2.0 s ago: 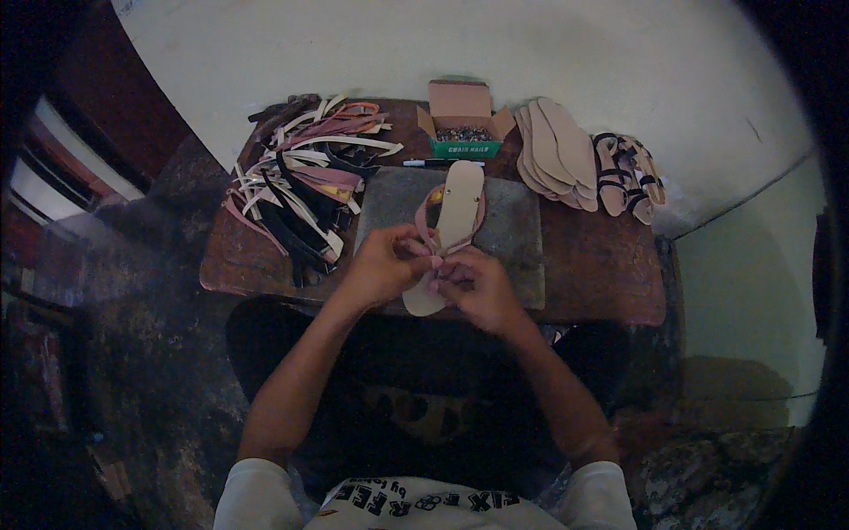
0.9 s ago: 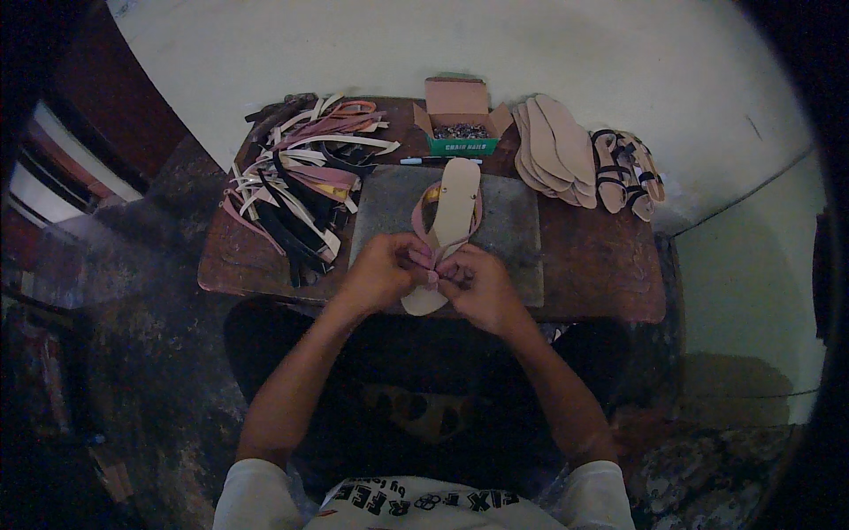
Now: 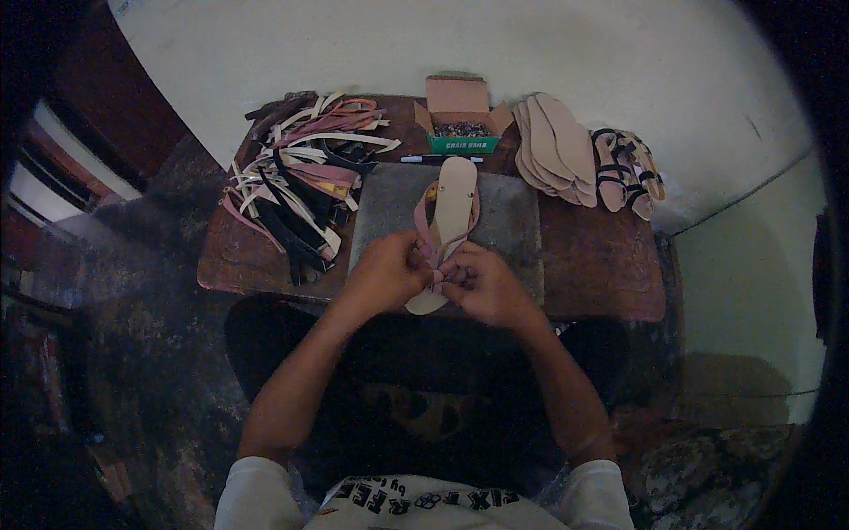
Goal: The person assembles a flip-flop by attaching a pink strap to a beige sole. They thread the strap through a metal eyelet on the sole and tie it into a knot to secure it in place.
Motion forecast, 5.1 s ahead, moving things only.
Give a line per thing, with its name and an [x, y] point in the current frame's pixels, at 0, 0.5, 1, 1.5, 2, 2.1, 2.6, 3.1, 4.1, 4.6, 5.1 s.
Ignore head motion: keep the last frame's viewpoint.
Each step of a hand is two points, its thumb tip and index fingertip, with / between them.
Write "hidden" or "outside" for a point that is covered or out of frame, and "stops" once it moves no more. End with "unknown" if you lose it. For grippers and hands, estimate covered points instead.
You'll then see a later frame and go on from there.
beige flip-flop with pink strap: [448, 227] [451, 226] [450, 227] [451, 228] [448, 228] [449, 229] [452, 229] [450, 228] [450, 234] [447, 232] [444, 248]
right hand: [441, 288]/[441, 279] [437, 293]/[442, 279] [442, 289]/[441, 279] [435, 284]/[442, 276] [436, 286]/[437, 276] [437, 285]/[438, 275] [444, 283]/[446, 277] [464, 239]/[463, 233] [461, 132]/[461, 128] [453, 131]/[454, 130] [441, 212]/[442, 210]

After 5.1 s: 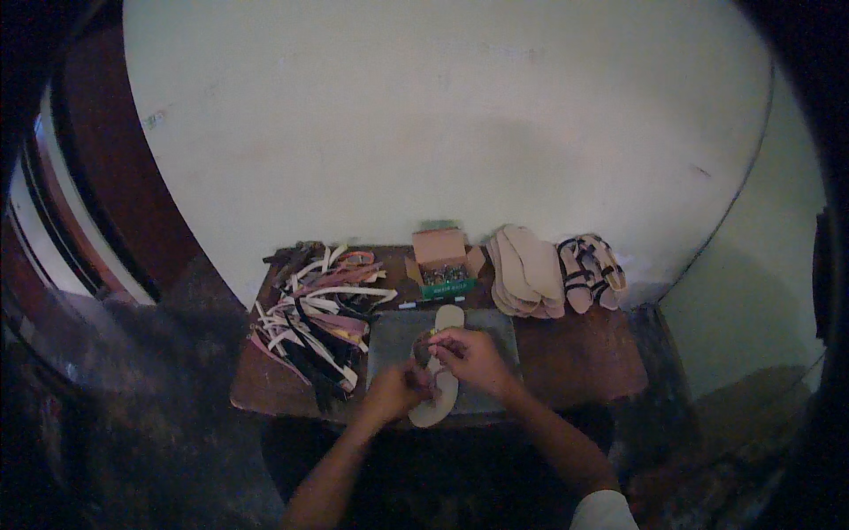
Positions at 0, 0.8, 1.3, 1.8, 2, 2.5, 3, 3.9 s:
beige flip-flop with pink strap: [442, 375] [445, 359] stops
right hand: [435, 349]/[436, 347] [444, 409]/[437, 403] [442, 410]/[436, 403] [442, 408]/[439, 401] [444, 409]/[441, 402] [439, 412]/[438, 405] [445, 410]/[441, 404] [450, 403]/[443, 396]

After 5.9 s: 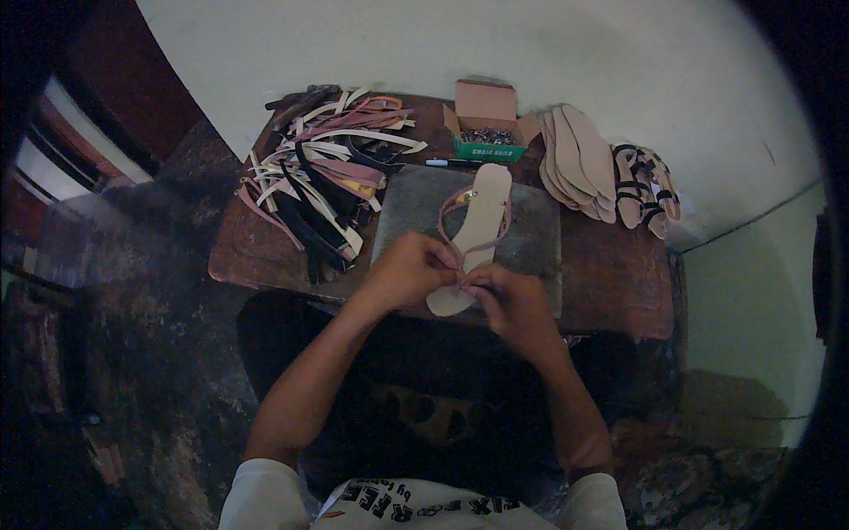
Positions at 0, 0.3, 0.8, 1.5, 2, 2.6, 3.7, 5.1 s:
left hand: [454, 279]/[451, 271] [450, 277]/[448, 267] [449, 278]/[450, 266] [440, 280]/[448, 272] [442, 283]/[454, 274] [441, 294]/[450, 283] stops

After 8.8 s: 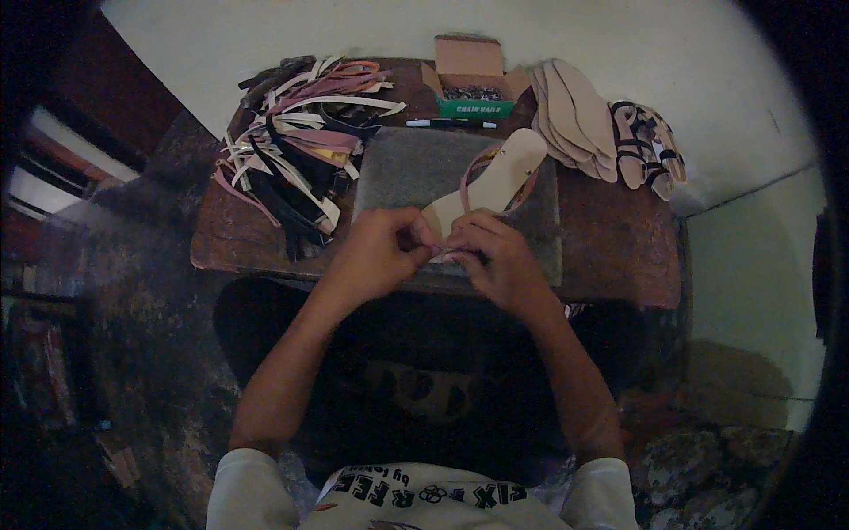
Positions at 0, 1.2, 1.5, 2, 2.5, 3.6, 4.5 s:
left hand: [430, 253]/[425, 246] [431, 253]/[432, 239] [432, 250]/[431, 238] [437, 250]/[439, 234] [438, 247]/[439, 234] [438, 238]/[438, 225] [438, 236]/[441, 227]
right hand: [460, 258]/[455, 243] [457, 258]/[456, 241] [456, 255]/[459, 235] [461, 252]/[457, 233] [462, 251]/[462, 236] [460, 243]/[461, 225] [456, 246]/[461, 227]

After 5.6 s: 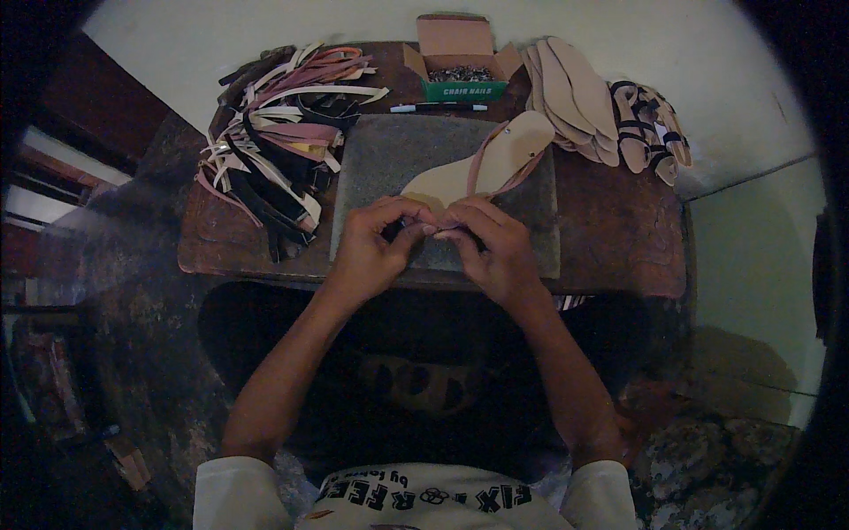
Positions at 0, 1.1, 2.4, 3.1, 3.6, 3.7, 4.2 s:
beige flip-flop with pink strap: [480, 172] [498, 163] [487, 179] stops
small metal chair nail: hidden [444, 210] [445, 213] [457, 213] [465, 213] stops
left hand: [428, 229]/[429, 221] [431, 233]/[433, 220] [432, 214]/[435, 205] [437, 212]/[435, 211] [444, 207]/[444, 214] stops
right hand: [448, 235]/[449, 218] [456, 231]/[457, 219] [448, 228]/[456, 207] [456, 227]/[458, 210] [465, 222]/[467, 205] stops

